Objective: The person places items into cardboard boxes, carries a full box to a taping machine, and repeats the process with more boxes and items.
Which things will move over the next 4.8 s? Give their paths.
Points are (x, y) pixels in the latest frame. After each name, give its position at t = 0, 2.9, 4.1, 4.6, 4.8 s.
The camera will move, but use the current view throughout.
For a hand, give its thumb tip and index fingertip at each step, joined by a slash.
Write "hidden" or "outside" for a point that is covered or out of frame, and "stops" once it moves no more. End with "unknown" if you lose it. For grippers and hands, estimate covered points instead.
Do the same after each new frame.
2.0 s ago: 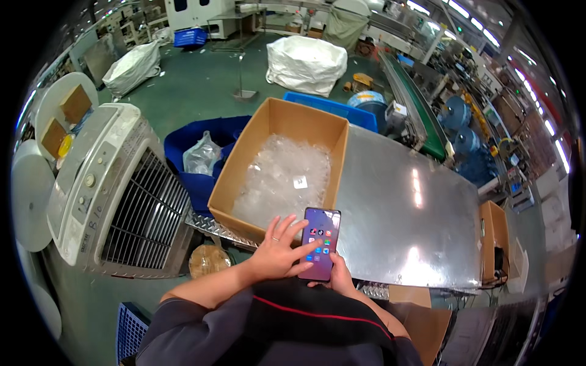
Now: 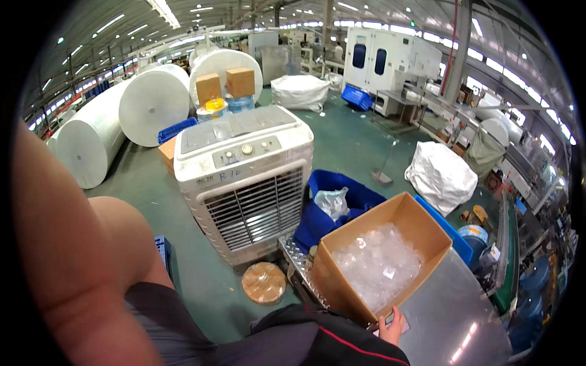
right hand: (381, 320)/(394, 309) (387, 336)/(407, 335) (396, 336)/(409, 331) (398, 338)/(409, 335) (394, 343)/(405, 341)

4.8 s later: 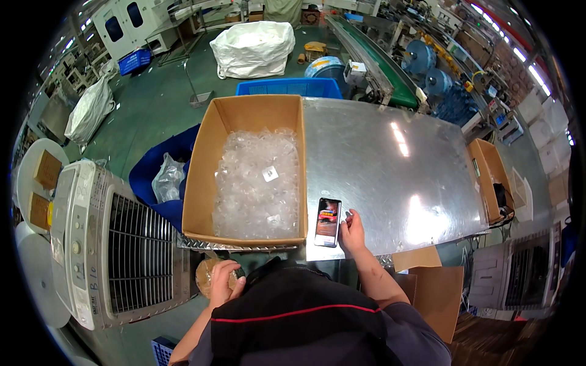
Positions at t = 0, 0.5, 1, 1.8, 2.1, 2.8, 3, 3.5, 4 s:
left hand: (243, 279)/(237, 266) (246, 280)/(237, 289) (247, 279)/(244, 275) (239, 278)/(236, 282) (244, 278)/(239, 282) (245, 278)/(241, 281) (246, 279)/(240, 282) (246, 281)/(241, 284) (251, 277)/(245, 281)
right hand: (343, 223)/(350, 211) (334, 234)/(339, 217) (331, 243)/(342, 221) (336, 243)/(338, 226) (338, 231)/(341, 216) (341, 238)/(347, 223) stops

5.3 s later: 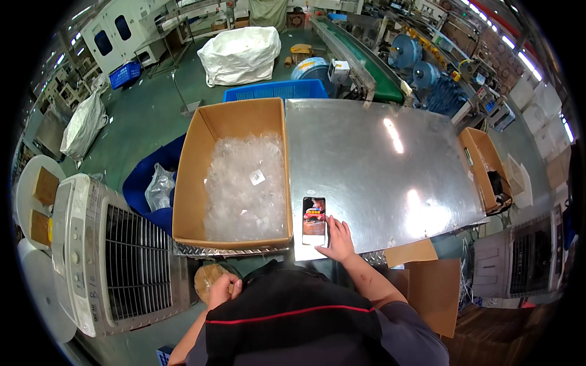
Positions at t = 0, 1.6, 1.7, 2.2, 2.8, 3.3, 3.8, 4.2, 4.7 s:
smartphone: (314, 221) (314, 221) (314, 221) (303, 203) (301, 173) stops
left hand: (240, 281)/(235, 282) (244, 285)/(234, 296) (245, 283)/(234, 293) (246, 273)/(230, 279) (289, 265)/(282, 260) (320, 246)/(311, 232) (321, 209)/(298, 196) (351, 244)/(354, 225) (346, 256)/(350, 235)
right hand: (318, 248)/(333, 215) (311, 239)/(320, 214) (310, 238)/(320, 213) (301, 229)/(318, 201) (396, 303)/(420, 295) (393, 317)/(400, 307) (391, 320)/(397, 305) (389, 323)/(390, 305) (398, 312)/(399, 299)

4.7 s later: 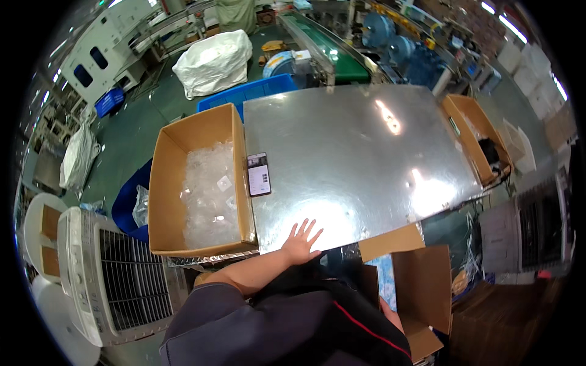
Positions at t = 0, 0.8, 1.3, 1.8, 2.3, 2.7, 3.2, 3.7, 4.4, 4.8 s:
blue floral tissue pack: hidden hidden hidden hidden (294, 35) (294, 35) (294, 35) (369, 109) (398, 162) (474, 270)
left hand: (319, 252)/(321, 229) (221, 160)/(213, 150) (242, 175)/(235, 175) (211, 172)/(204, 174) (223, 203)/(221, 207) (214, 182)/(207, 179) (226, 204)/(219, 200) (225, 215)/(221, 206) (328, 220)/(334, 212) (370, 291)/(388, 287)
right hand: (378, 310)/(379, 295) (369, 258)/(370, 244) (366, 253)/(368, 241) (360, 241)/(359, 228) (358, 248)/(357, 236) (357, 249)/(357, 237) (361, 247)/(360, 233) (391, 130)/(405, 106) (413, 226)/(442, 196) (459, 308)/(455, 286)

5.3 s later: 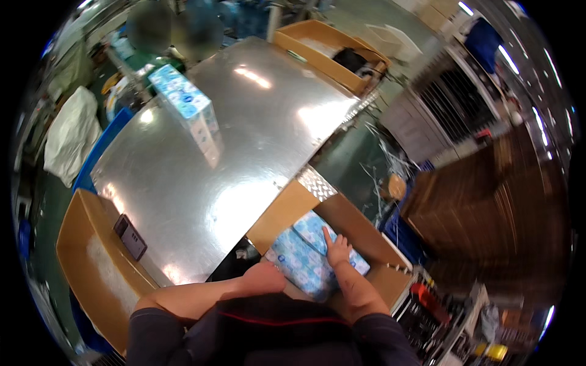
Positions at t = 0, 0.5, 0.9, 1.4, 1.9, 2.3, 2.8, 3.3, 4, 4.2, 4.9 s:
blue floral tissue pack: (183, 99) (183, 99) (185, 98) (193, 222) (189, 226) (190, 227) (188, 228) (199, 226) (219, 241) (269, 266) (307, 286)
blue floral tissue pack: (121, 44) (121, 44) (121, 44) (144, 100) (119, 204) (119, 208) (108, 208) (109, 198) (145, 172) (163, 164) (359, 275)
blue floral tissue pack: hidden hidden (101, 55) (101, 55) (101, 55) (101, 55) (101, 55) (197, 108) (215, 158) (293, 143) (358, 249)
left hand: (274, 285)/(271, 285) (234, 263)/(232, 246) (211, 252)/(212, 237) (213, 233)/(215, 197) (220, 231)/(211, 190) (221, 229)/(213, 191) (219, 227)/(214, 195) (222, 226)/(215, 196) (161, 173)/(176, 164) (207, 157)/(228, 149) (299, 275)/(317, 237)
right hand: (334, 249)/(327, 228) (307, 215)/(310, 213) (199, 119)/(214, 83) (202, 111)/(203, 74) (245, 184)/(234, 154) (218, 173)/(222, 166) (192, 166)/(197, 161) (216, 127)/(216, 92) (286, 159)/(276, 154) (376, 189)/(359, 174) (334, 298)/(357, 260)

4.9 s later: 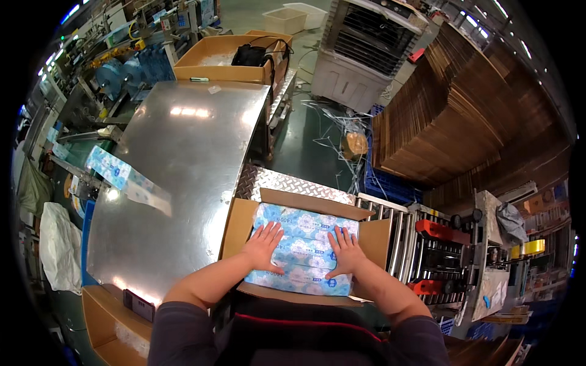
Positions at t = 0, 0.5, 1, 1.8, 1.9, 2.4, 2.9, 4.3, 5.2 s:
brown Manhua cardboard box: (307, 249) (328, 252) (345, 249) (432, 251) (445, 254) (464, 272) (464, 272) hidden hidden
blue floral tissue pack: (300, 278) (318, 279) hidden hidden hidden hidden hidden hidden hidden
blue floral tissue pack: (304, 251) (346, 251) (346, 251) hidden hidden hidden hidden hidden hidden
blue floral tissue pack: (307, 224) (346, 230) (346, 230) hidden hidden hidden hidden hidden hidden
brown Manhua cardboard box: hidden hidden hidden hidden hidden hidden hidden (348, 256) (294, 245)
left hand: (283, 272)/(282, 230) (276, 233)/(260, 215) (313, 260)/(309, 222) (378, 247)/(368, 233) (398, 244)/(389, 229) (376, 271)/(370, 272) (332, 258)/(330, 255) (335, 294)/(320, 279) (248, 224)/(229, 212)
right hand: (331, 277)/(334, 232) (386, 262)/(404, 247) (357, 234)/(366, 216) (400, 257)/(409, 245) (416, 255)/(423, 245) (456, 327)/(463, 321) unknown

